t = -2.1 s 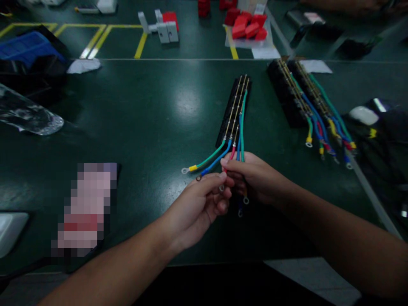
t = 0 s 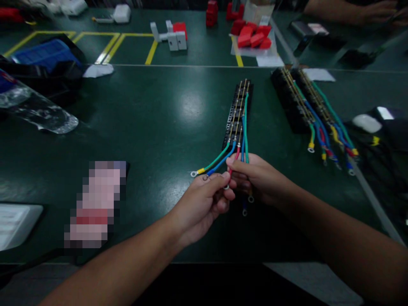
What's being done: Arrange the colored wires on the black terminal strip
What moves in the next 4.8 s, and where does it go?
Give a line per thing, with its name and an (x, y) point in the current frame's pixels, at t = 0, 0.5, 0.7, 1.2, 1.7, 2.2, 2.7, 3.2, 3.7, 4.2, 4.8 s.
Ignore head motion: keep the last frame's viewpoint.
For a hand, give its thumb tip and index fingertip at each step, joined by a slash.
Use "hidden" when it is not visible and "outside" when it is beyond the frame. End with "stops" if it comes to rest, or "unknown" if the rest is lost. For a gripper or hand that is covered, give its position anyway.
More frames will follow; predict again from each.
black terminal strip with colored wires: (237, 126) (239, 124) (241, 122) (240, 123) (240, 121) (240, 119) (241, 118) (242, 118) stops
left hand: (230, 174)/(234, 182) (232, 172)/(235, 177) (231, 172)/(235, 177) (239, 159)/(238, 170) (241, 168)/(238, 174) (235, 165)/(240, 181) (233, 160)/(243, 182) (237, 165)/(241, 181) (239, 180)/(239, 173) (231, 174)/(230, 174) (231, 173)/(228, 177)
right hand: (225, 160)/(236, 172) (226, 158)/(234, 171) (227, 156)/(235, 170) (231, 148)/(239, 166) (231, 150)/(235, 165) (231, 148)/(237, 165) (232, 146)/(242, 165) (233, 144)/(239, 162) (235, 142)/(241, 158) (232, 147)/(237, 160) (229, 148)/(241, 165)

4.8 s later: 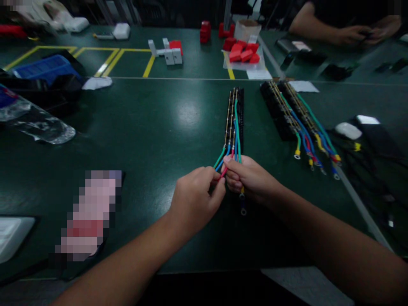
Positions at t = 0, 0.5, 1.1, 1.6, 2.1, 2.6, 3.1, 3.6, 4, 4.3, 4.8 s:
right hand: (221, 157)/(233, 172) (220, 157)/(232, 170) (220, 158)/(233, 171) (219, 158)/(233, 173) (220, 159)/(232, 173) (219, 159)/(231, 172) (218, 163)/(227, 171) (219, 161)/(227, 175) (219, 162)/(232, 177) (219, 162)/(229, 175) (218, 169)/(229, 177)

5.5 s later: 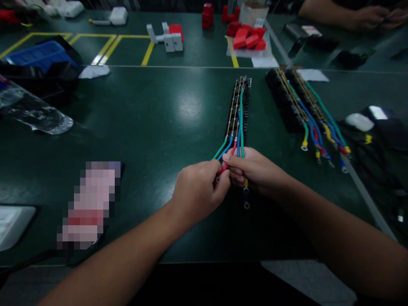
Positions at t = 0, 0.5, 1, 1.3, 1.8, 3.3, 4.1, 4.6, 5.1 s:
left hand: (228, 173)/(219, 181) (225, 173)/(219, 180) (236, 178)/(222, 183) (238, 181)/(226, 183) (237, 183)/(228, 183) (235, 179)/(227, 185) (232, 179)/(226, 180) (228, 177)/(224, 178) (231, 179)/(225, 179)

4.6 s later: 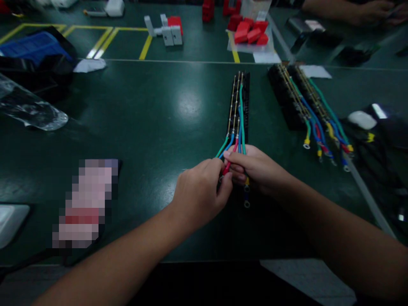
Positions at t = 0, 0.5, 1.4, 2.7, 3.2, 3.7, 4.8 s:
left hand: (228, 175)/(224, 176) (231, 177)/(225, 177) (233, 181)/(227, 178) (236, 182)/(228, 181) stops

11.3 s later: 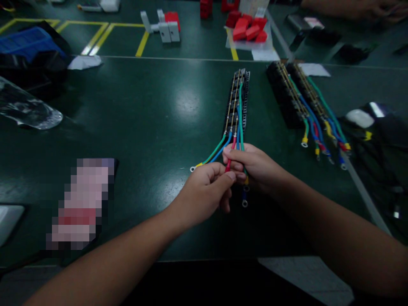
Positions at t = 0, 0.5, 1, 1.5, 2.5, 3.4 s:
left hand: (237, 174)/(233, 187) (230, 165)/(239, 170) (237, 169)/(241, 170) (236, 172)/(239, 173) (234, 163)/(241, 168) (232, 159)/(237, 169)

